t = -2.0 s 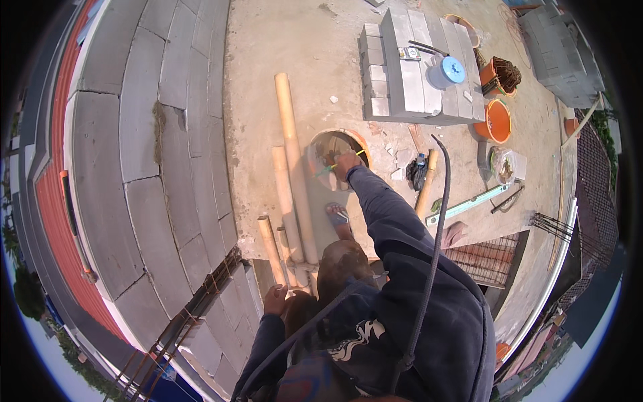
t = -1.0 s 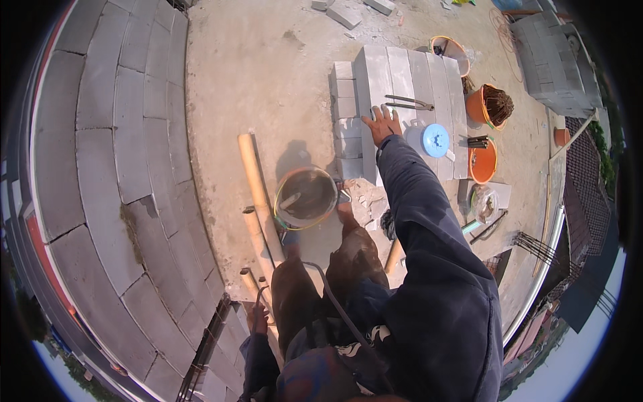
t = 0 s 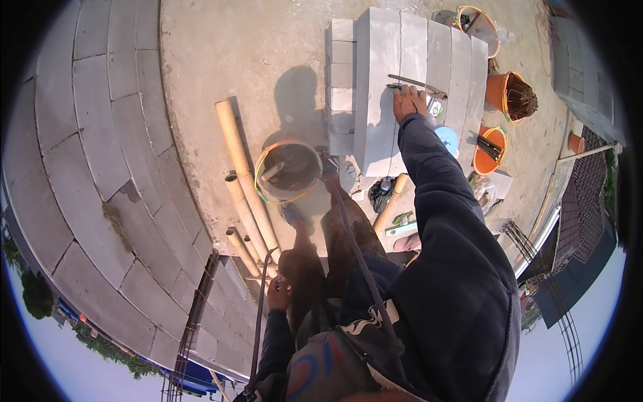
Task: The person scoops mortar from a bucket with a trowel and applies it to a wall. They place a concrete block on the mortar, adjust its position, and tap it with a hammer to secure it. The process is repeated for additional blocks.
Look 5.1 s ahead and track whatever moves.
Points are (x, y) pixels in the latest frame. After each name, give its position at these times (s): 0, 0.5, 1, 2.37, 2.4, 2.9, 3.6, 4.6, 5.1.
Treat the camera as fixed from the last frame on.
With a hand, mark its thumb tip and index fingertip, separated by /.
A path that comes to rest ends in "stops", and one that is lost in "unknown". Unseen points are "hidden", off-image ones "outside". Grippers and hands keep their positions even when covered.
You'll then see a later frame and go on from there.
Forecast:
light gray concrete block: (379, 92) (377, 90) (373, 99) (387, 142) (391, 139) (379, 125) (283, 189) (259, 367) (254, 368)
left hand: (285, 279)/(284, 277) (287, 273)/(286, 271) (292, 280)/(291, 278) (249, 292)/(251, 289) (254, 291)/(256, 288) (295, 289)/(297, 285) (287, 286)/(276, 280) (288, 375)/(266, 374) (276, 382)/(257, 376)
right hand: (396, 98)/(395, 92) (365, 165)/(382, 157) (378, 159)/(377, 163) (400, 147)/(406, 134) (403, 145)/(409, 132) (386, 140)/(385, 117) (369, 223)/(303, 186) (243, 382)/(246, 383) (242, 370)/(238, 374)

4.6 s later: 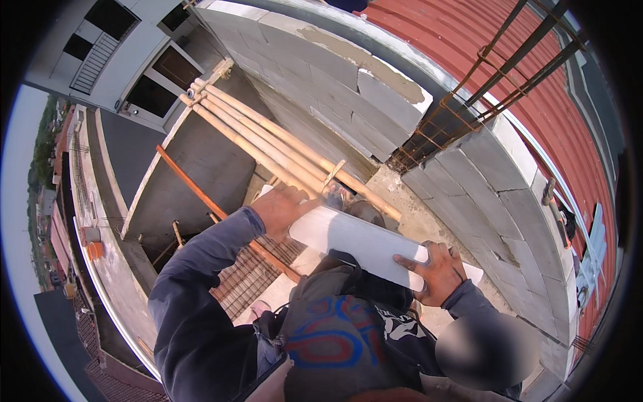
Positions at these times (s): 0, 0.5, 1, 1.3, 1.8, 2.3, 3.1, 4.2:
light gray concrete block: (360, 241) (317, 144) (337, 34) (353, 35) (354, 38) (370, 37) (369, 46) (360, 33)
left hand: (289, 240)/(317, 202) (247, 138)/(280, 109) (276, 27)/(306, 2) (293, 22)/(325, 3) (300, 27)/(329, 9) (303, 25)/(332, 9) (301, 29)/(330, 12) (307, 28)/(334, 9)
right hand: (418, 293)/(397, 259) (370, 190)/(351, 142) (390, 80)/(373, 33) (397, 83)/(382, 40) (398, 83)/(383, 42) (410, 83)/(432, 58) (463, 100)/(460, 84) (407, 82)/(421, 61)

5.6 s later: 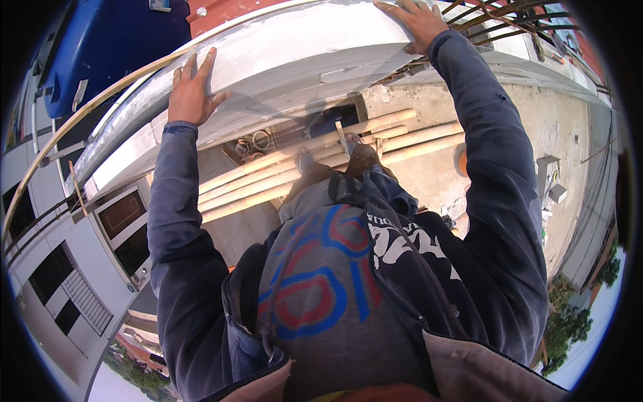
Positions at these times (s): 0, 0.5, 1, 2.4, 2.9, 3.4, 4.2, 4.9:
light gray concrete block: (306, 42) (308, 38) (336, 32) (326, 50) (301, 54) (297, 49) (318, 52) (326, 52)
hammer with orange and gray handle: (553, 53) (553, 53) (553, 53) (486, 139) (390, 110) (299, 25) (394, 9) outside
left hand: (225, 93)/(216, 48) (226, 93)/(216, 47) (271, 78)/(247, 36) (329, 38)/(302, 22) (219, 66)/(207, 53) (224, 66)/(212, 52) (296, 78)/(308, 33) (273, 64)/(304, 38)
right hand: (410, 50)/(395, 10) (411, 45)/(377, 6) (494, 59)/(490, 54) (491, 134)/(485, 132) (410, 144)/(410, 136) (380, 59)/(381, 29) (432, 66)/(427, 42) (467, 62)/(470, 36)

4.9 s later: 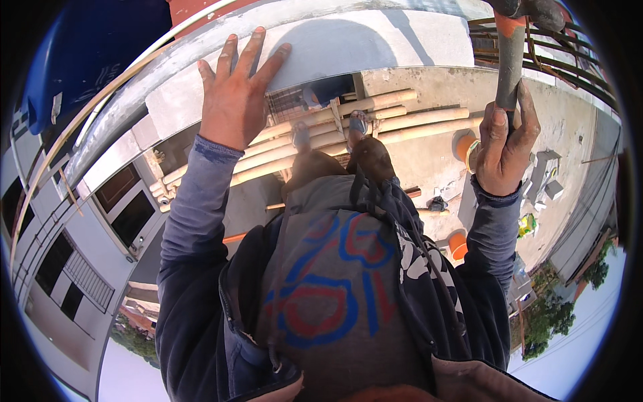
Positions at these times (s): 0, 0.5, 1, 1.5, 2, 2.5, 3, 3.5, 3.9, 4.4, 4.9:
light gray concrete block: (316, 52) (313, 48) (313, 47) (316, 48) (311, 47) (283, 55) stops
hammer with orange and gray handle: (510, 60) (437, 52) (440, 44) (454, 46) (453, 47) (391, 41) (344, 52) (330, 57) (361, 48) (370, 50) (364, 53)
left hand: (250, 80)/(286, 48) (247, 80)/(289, 41) (247, 78)/(288, 43) (249, 76)/(282, 46) (262, 90)/(280, 47) (227, 125)/(189, 125) (221, 119)/(196, 112) (225, 119)/(198, 114) (221, 115)/(194, 112) (217, 111)/(199, 106) (216, 123)/(201, 119)
right hand: (488, 109)/(502, 79) (457, 98)/(454, 67) (460, 93)/(457, 58) (472, 94)/(472, 61) (463, 92)/(466, 62) (416, 96)/(411, 60) (364, 100)/(350, 66) (346, 107)/(334, 74) (370, 104)/(369, 67) (381, 106)/(377, 68) (373, 103)/(374, 69)

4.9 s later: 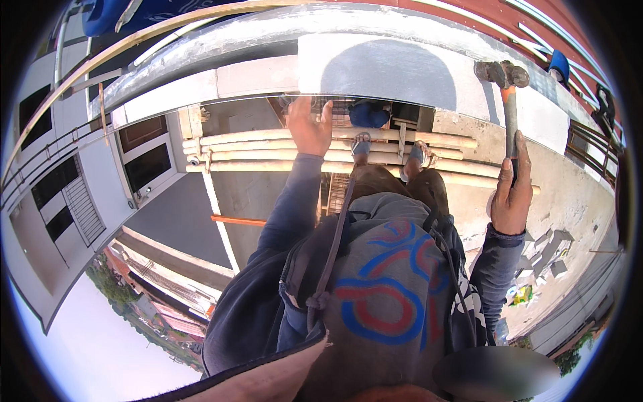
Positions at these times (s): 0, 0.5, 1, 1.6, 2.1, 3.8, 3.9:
light gray concrete block: (437, 76) (437, 76) (459, 80) (464, 75) (463, 76) (422, 74) (421, 75)
hammer with orange and gray handle: (510, 116) (513, 125) (544, 155) (556, 140) (555, 139) (499, 102) (506, 104)
left hand: (328, 105)/(314, 94) (371, 133)/(369, 119) (465, 71)/(441, 43) (459, 67)/(432, 39) (456, 67)/(429, 39) (348, 70)/(334, 38) (348, 71)/(334, 39)
right hand: (510, 160)/(518, 134) (508, 168)/(516, 148) (532, 188)/(546, 170) (549, 179)/(556, 157) (550, 172)/(556, 151) (498, 157)/(500, 126) (500, 161)/(504, 130)

